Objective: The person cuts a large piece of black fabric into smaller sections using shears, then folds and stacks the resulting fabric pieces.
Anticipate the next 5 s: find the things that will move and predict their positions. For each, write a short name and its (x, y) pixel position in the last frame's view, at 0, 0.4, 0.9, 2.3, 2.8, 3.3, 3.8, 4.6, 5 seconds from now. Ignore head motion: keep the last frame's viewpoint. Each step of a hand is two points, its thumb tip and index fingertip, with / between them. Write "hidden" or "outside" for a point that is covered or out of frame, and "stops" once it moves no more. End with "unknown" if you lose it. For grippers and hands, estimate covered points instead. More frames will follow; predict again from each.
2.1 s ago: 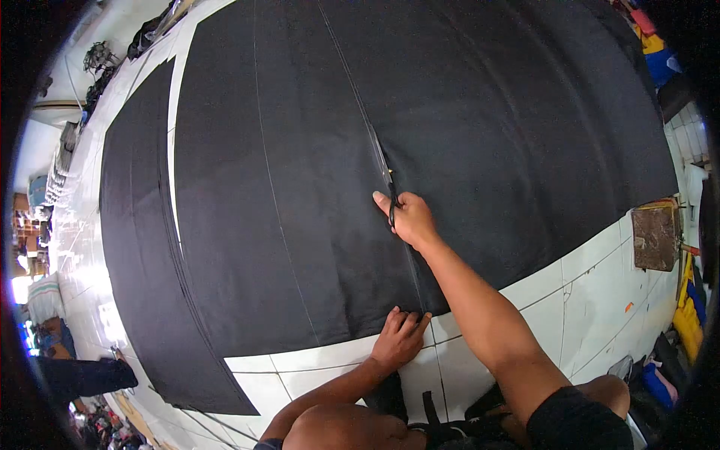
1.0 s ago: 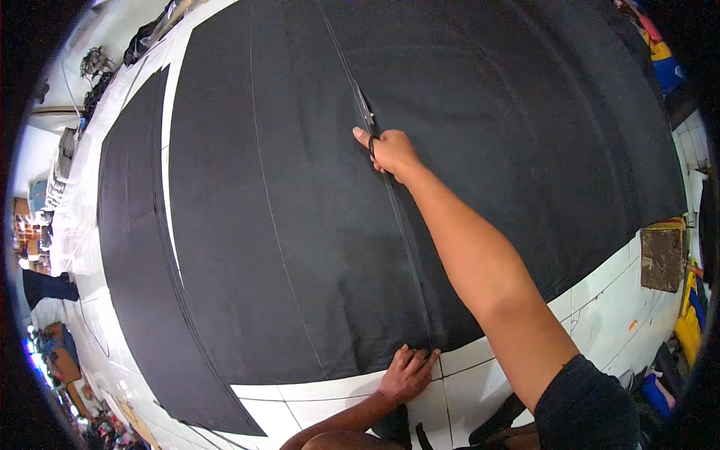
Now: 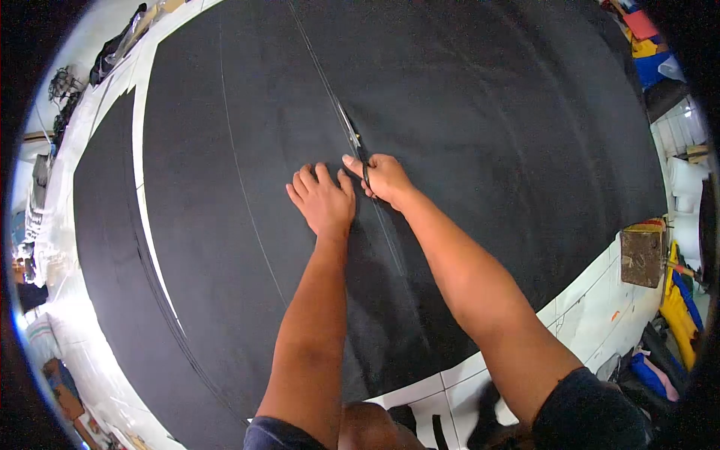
black-handled shears: (357, 142) (353, 125) (339, 92) (311, 27) (308, 28) (299, 10) outside outside outside
left hand: (340, 173)/(320, 165) (339, 171)/(319, 162) (341, 175)/(319, 164) (331, 157)/(312, 152) (283, 54)/(267, 47) stops
right hand: (345, 157)/(362, 180) (346, 158)/(367, 180) (336, 129)/(354, 147) (304, 56)/(323, 71) (305, 58)/(326, 70) (299, 36)/(315, 50) (291, 19)/(305, 33) (279, 0)/(292, 7) outside

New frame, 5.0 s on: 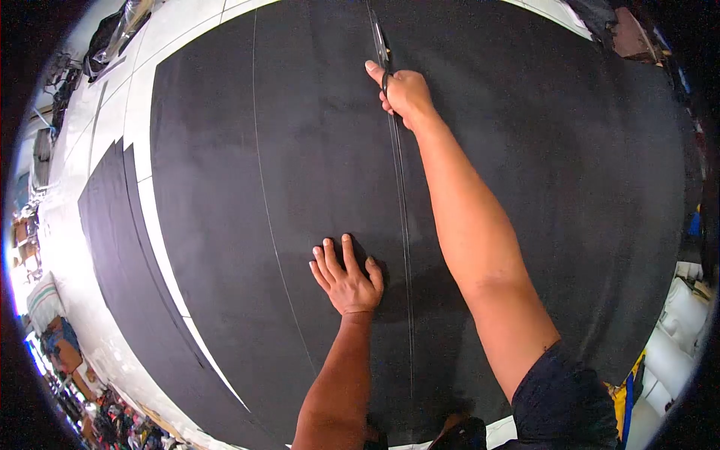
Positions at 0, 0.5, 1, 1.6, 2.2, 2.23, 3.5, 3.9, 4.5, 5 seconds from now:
black-handled shears: (385, 55) (373, 14) (377, 9) (483, 338) (506, 397) (509, 410) (469, 449) stops
black fabric panel with chalk line: (266, 197) (266, 197) (266, 197) (266, 197) (266, 197) (266, 197) (266, 197) (266, 197) (313, 414) (274, 383)
left hand: (366, 259)/(343, 237) (366, 259)/(343, 237) (367, 260)/(343, 236) (367, 257)/(344, 235) (353, 424)/(346, 413) (350, 431)/(343, 420) (298, 441)/(283, 437) (292, 438)/(288, 436) outside outside
right hand: (365, 65)/(385, 90) (357, 27)/(373, 48) (363, 35)/(382, 56) (459, 347)/(496, 335) (478, 389)/(499, 369) (484, 400)/(501, 381) (476, 439)/(486, 435) outside (378, 441)/(401, 436) (339, 438)/(360, 429)

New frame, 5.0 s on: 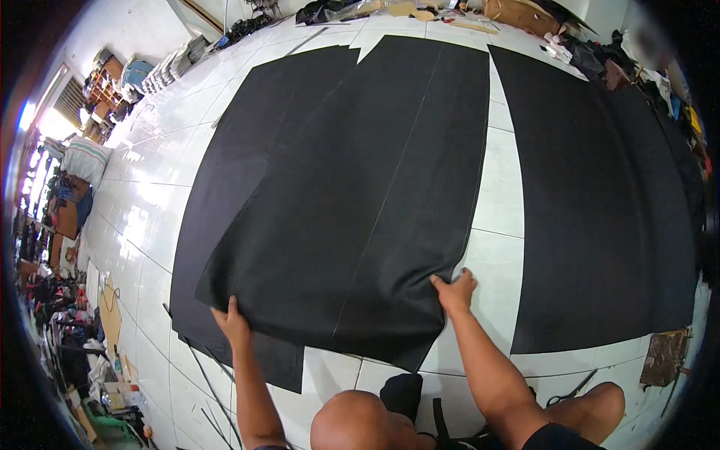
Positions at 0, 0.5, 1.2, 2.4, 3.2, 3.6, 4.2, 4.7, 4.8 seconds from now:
black fabric panel with chalk line: (385, 191) (338, 219) (309, 228) (263, 222) stops
large black fabric sheet: (608, 208) (608, 208) (608, 208) (608, 208) (608, 208) (608, 208) (608, 208) (601, 225) (604, 224)
thin black fabric strip: (225, 370) hidden hidden (218, 358) (252, 449) outside hidden hidden hidden
left hand: (231, 299)/(220, 291) (259, 420)/(263, 417) (275, 412)/(264, 405) (242, 319)/(234, 321) outside (265, 435)/(255, 435) (474, 285)/(471, 270) (531, 271)/(516, 278) (527, 265)/(514, 272)
right hand: (434, 278)/(464, 271) (388, 350)/(397, 340) (373, 292)/(383, 284) (532, 296)/(530, 289) (571, 309)/(573, 305) (564, 296)/(566, 288) (566, 346)/(565, 327) (576, 318)/(582, 312) (577, 311)/(582, 305)

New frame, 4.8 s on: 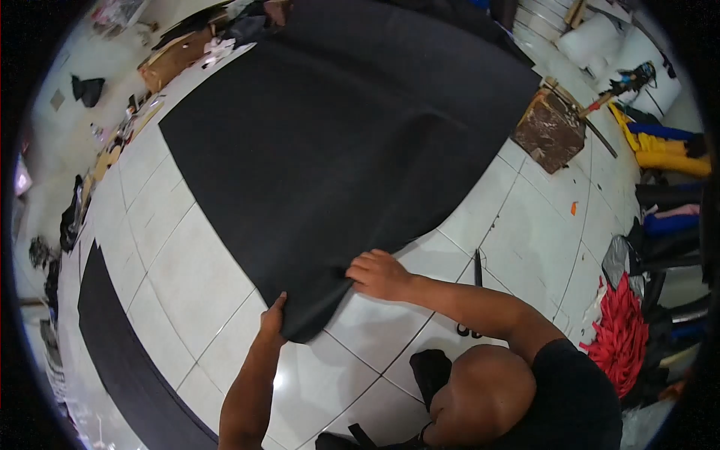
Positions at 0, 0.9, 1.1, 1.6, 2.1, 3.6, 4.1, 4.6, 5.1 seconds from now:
black fabric panel with chalk line: (124, 366) (124, 366) (124, 366) (124, 366) (124, 366) outside (147, 432) (167, 417) (195, 378)
large black fabric sheet: (349, 141) (265, 215) (241, 236) (220, 263) (210, 265) (134, 359) stops
left hand: (286, 294)/(292, 301) (197, 395)/(196, 394) (198, 397)/(199, 398) (207, 406)/(207, 411) (210, 406)/(211, 411) (191, 442)/(194, 443) (196, 400)/(199, 398) (218, 447)/outside (247, 443)/(235, 449)
right hand: (356, 285)/(354, 276) (392, 227)/(382, 224) (404, 243)/(389, 237) (415, 262)/(393, 247) (409, 270)/(398, 261) (407, 287)/(395, 265) (268, 347)/(279, 330) (281, 353)/(284, 344) (356, 367)/(365, 354)

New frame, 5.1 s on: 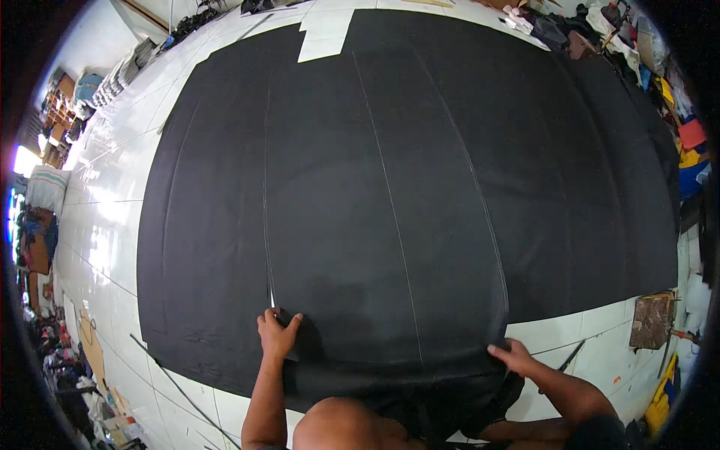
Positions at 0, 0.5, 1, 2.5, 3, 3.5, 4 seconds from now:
black fabric panel with chalk line: (396, 225) (407, 226) (424, 198) (428, 186) (422, 173) (429, 176) (430, 160)
left hand: (300, 318)/(270, 308) (289, 303)/(283, 302) (304, 179)/(288, 177) (290, 266)/(287, 265) (300, 244)/(301, 249) (300, 217)/(294, 219) (299, 218)/(294, 213)
right hand: (495, 343)/(498, 339) (497, 320)/(501, 314) (509, 195)/(517, 195) (470, 231)/(482, 207) (403, 147)/(420, 127) (393, 144)/(409, 124) (389, 124)/(408, 104)

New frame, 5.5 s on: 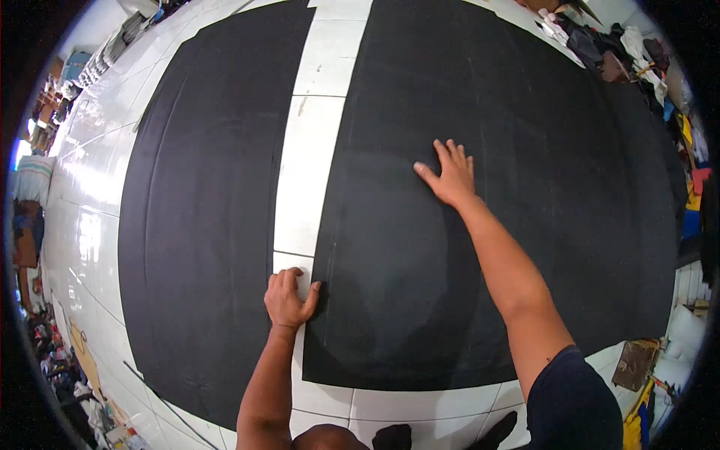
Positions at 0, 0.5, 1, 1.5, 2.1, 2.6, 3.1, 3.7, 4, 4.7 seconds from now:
black fabric panel with chalk line: (461, 186) (489, 250) (493, 273) (484, 297) (483, 298) (482, 295) (488, 255) (490, 237) (491, 239) (491, 244)
left hand: (315, 284)/(300, 275) (323, 297)/(297, 289) (333, 337)/(317, 334) (326, 374)/(318, 368) (312, 383)/(308, 369) (319, 387)/(310, 371) (318, 389)/(308, 373) (326, 394)/(310, 376) (318, 388)/(309, 374) (312, 386)/(308, 372)
right hand: (420, 169)/(441, 143) (537, 328)/(555, 316) (544, 338)/(558, 324) (531, 344)/(546, 339) (523, 358)/(534, 359) (526, 357)/(536, 359) (527, 357)/(538, 359) (536, 337)/(540, 344) stops

